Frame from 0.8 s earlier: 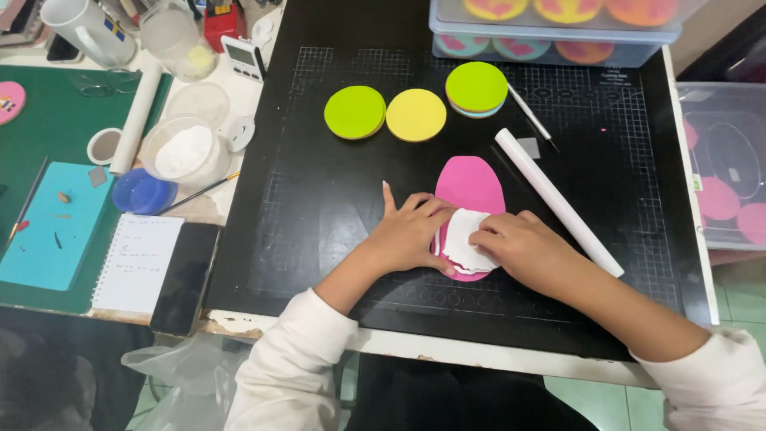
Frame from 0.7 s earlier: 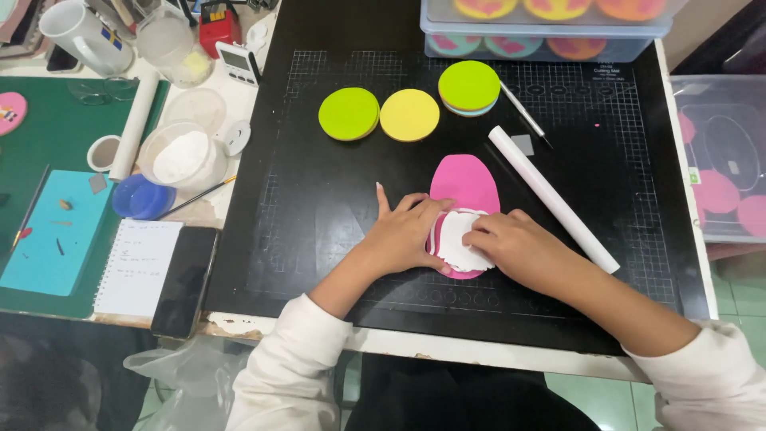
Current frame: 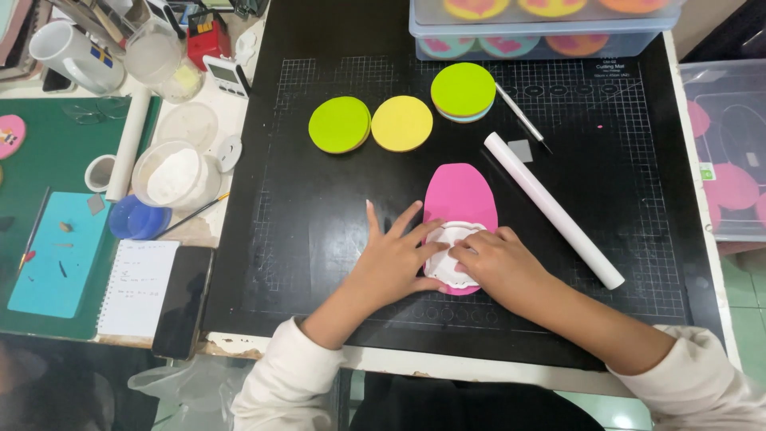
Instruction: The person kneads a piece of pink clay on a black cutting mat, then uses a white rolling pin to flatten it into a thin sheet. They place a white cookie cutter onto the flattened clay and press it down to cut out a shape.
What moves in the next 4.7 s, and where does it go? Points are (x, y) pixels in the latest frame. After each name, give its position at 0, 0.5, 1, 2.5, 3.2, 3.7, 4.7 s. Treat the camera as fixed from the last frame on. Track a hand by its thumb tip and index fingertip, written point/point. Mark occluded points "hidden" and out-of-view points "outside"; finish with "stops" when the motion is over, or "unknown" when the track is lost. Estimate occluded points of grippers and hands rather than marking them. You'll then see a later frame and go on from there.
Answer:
left hand: (444, 295)/(444, 250) (462, 286)/(442, 254) (462, 275)/(447, 247) (456, 263)/(438, 249) (443, 261)/(449, 243) (448, 262)/(446, 244) (441, 282)/(446, 222)
right hand: (460, 269)/(454, 254) (488, 253)/(474, 244) (492, 261)/(477, 256) (478, 266)/(475, 259) (475, 260)/(467, 247) (478, 273)/(480, 268) (452, 264)/(461, 248)

